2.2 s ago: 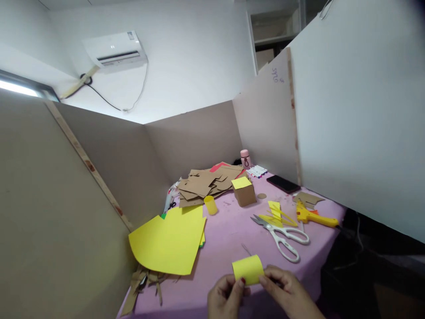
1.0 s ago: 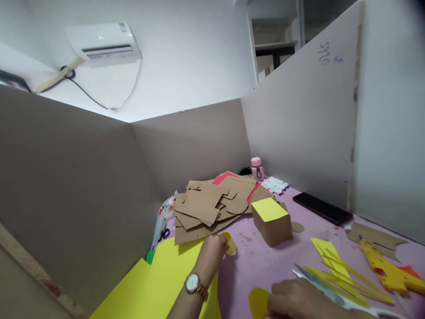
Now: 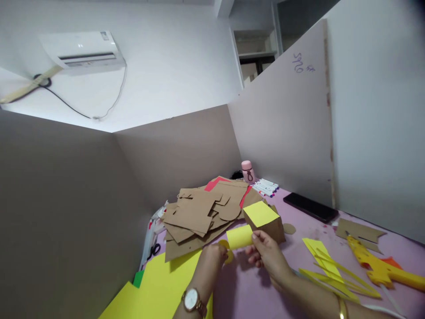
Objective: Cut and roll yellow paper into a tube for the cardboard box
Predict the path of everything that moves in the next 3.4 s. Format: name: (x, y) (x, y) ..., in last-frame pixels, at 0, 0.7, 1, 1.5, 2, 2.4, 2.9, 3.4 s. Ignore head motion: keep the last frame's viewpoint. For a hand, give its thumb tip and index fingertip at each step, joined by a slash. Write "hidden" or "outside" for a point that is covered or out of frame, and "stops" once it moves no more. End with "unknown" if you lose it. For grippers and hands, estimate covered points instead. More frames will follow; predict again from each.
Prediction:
yellow paper tube: (226, 252) (227, 250) (226, 250) (226, 249) (225, 246) (224, 248) (234, 244) (235, 245)
yellow paper tube: (240, 237) (242, 249) (236, 244) (228, 235) (227, 228) stops
left hand: (228, 255)/(224, 259) (231, 253)/(228, 258) (231, 252)/(227, 256) (228, 254)/(225, 255) (226, 249)/(223, 254) (224, 251)/(221, 255) (235, 246)/(233, 248) (235, 247)/(232, 247)
right hand: (249, 231)/(250, 238) (251, 250)/(245, 237) (249, 263)/(233, 234) (237, 239)/(223, 223) (231, 242)/(222, 226) (224, 237)/(220, 227) (237, 234)/(214, 218) (235, 238)/(215, 223)

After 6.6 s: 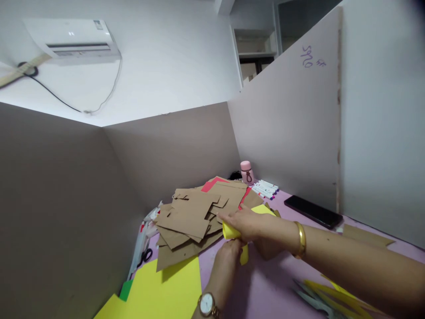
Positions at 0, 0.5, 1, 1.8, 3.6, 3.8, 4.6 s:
yellow paper tube: hidden (231, 232) (234, 235) (235, 234) (239, 229) stops

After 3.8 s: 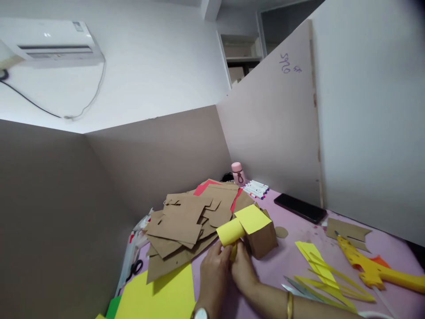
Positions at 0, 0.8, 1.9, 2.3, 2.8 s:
yellow paper tube: (230, 231) (230, 231) (231, 233) (215, 236) (229, 234)
left hand: (230, 257)/(237, 249) (223, 253)/(227, 246) (221, 237)/(215, 234) (202, 243)/(198, 240) (220, 239)/(215, 235)
right hand: (225, 245)/(227, 236) (226, 245)/(226, 243) (225, 248)/(226, 241) (228, 254)/(228, 240) (225, 246)/(227, 243)

